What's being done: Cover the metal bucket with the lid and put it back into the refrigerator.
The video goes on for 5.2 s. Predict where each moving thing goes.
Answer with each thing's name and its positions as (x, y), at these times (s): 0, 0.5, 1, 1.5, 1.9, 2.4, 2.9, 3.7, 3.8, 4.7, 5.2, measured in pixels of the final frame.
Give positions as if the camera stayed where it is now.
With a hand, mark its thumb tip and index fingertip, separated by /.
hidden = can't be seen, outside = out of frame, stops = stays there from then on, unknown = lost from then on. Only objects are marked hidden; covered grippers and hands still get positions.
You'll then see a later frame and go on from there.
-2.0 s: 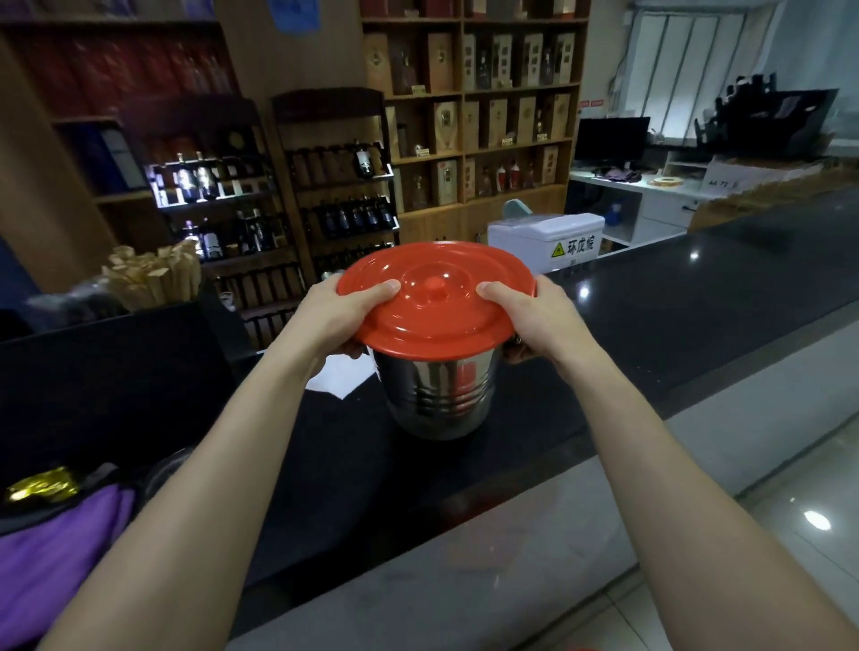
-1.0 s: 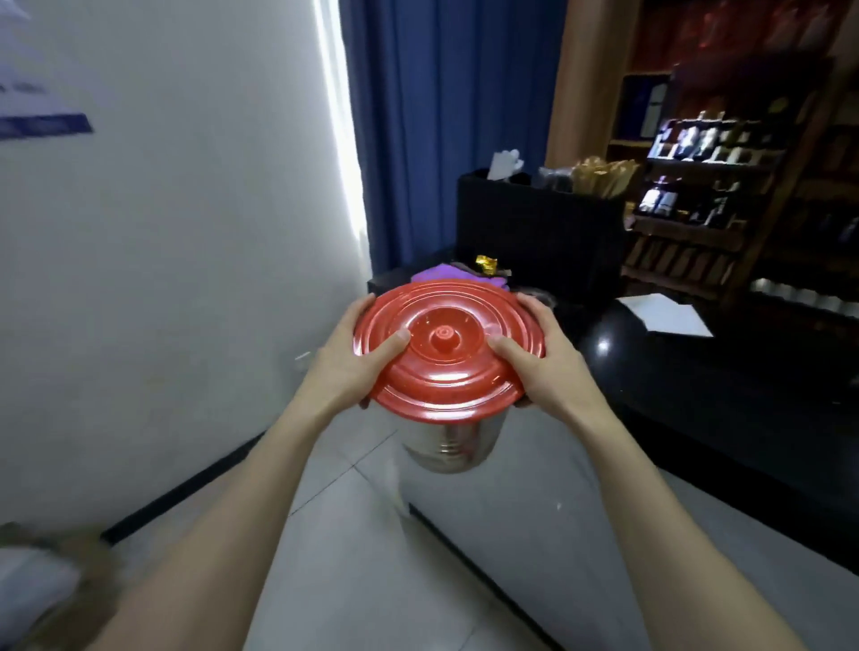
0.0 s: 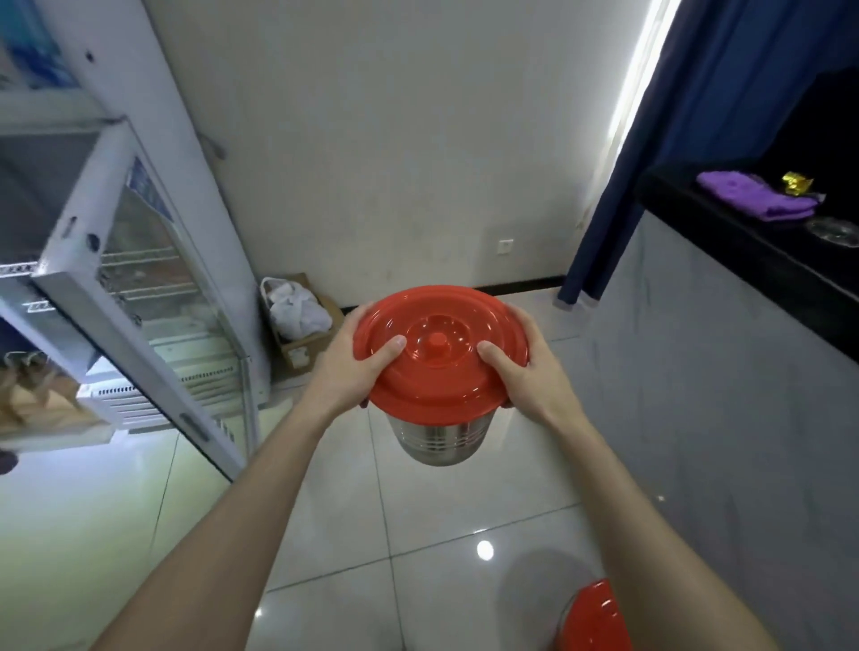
metal bucket with red lid: (438, 373) (292, 484) (22, 637) outside outside outside outside (16, 222) (21, 216) (59, 207) (71, 207)
left hand: (407, 332)/(384, 301) (229, 468)/(185, 432) outside outside outside outside outside outside outside (7, 178)/(11, 179) (21, 180)/(21, 175)
right hand: (479, 339)/(502, 300) (325, 441)/(335, 386) (15, 595)/(70, 490) outside outside outside outside (8, 187)/(42, 177) (14, 180)/(48, 182) (52, 177)/(83, 166) (69, 182)/(101, 170)

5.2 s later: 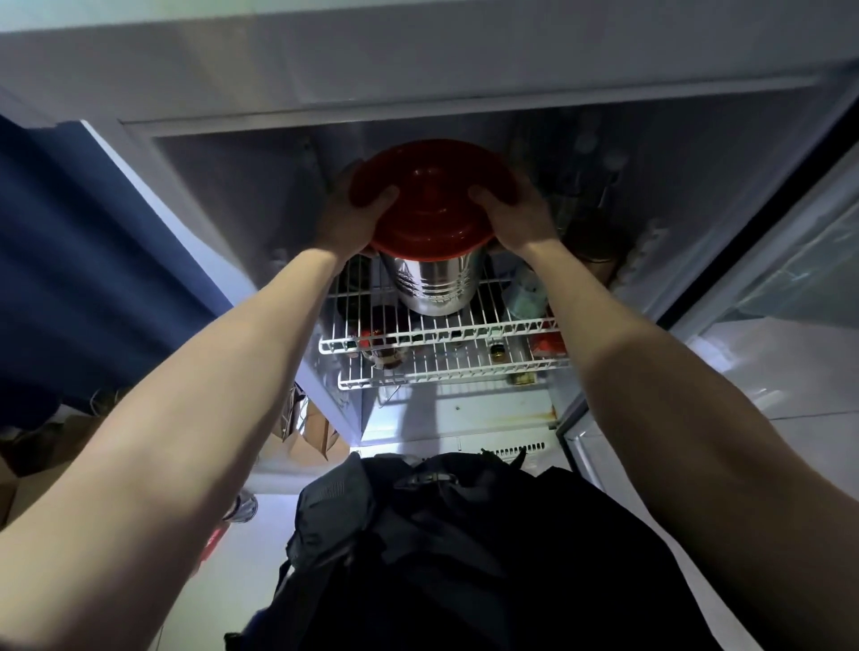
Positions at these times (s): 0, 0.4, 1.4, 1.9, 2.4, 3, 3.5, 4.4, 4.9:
metal bucket with red lid: (434, 227) (438, 237) (437, 237) (435, 246) stops
glass refrigerator door: (785, 356) (785, 356) (785, 356) (785, 356) (785, 356) (785, 356) (749, 450) (592, 525) (537, 483)
left hand: (399, 185)/(367, 166) (404, 190)/(374, 170) (386, 185)/(355, 178) (400, 307)/(358, 278) (431, 606)/(389, 484) unknown
right hand: (472, 188)/(503, 157) (476, 193)/(501, 167) (502, 178)/(531, 169) (500, 285)/(527, 234) outside/(736, 515) unknown

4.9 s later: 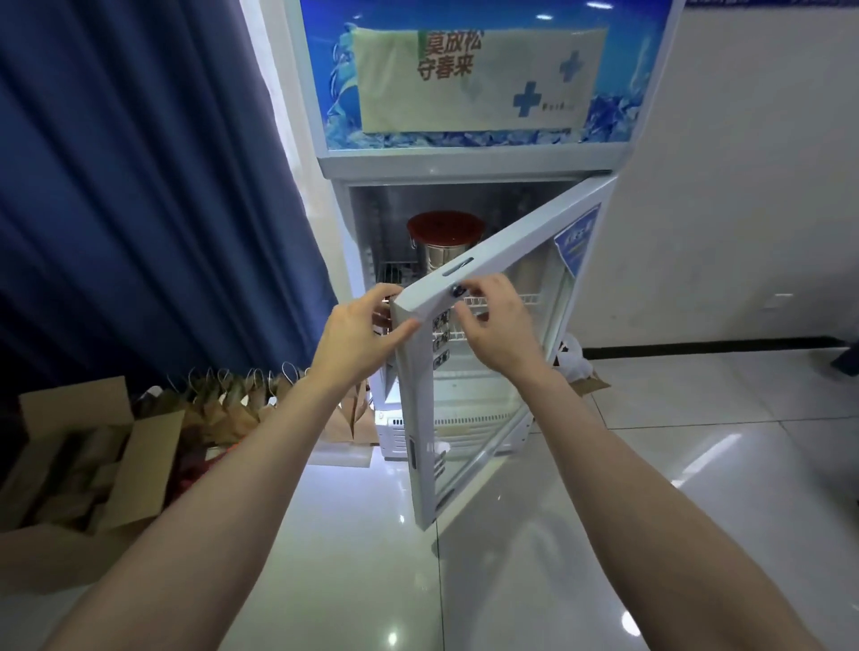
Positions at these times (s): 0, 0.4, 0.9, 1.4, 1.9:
glass refrigerator door: (490, 349) (460, 318) (452, 273) (450, 263) (441, 272)
left hand: (419, 320)/(404, 293) (368, 279)/(362, 252) (341, 239)/(327, 212) (362, 251)/(332, 210) (351, 253)/(339, 216)
right hand: (458, 302)/(460, 289) (441, 266)/(449, 240) (428, 221)/(428, 201) (418, 226)/(425, 191) (417, 233)/(424, 199)

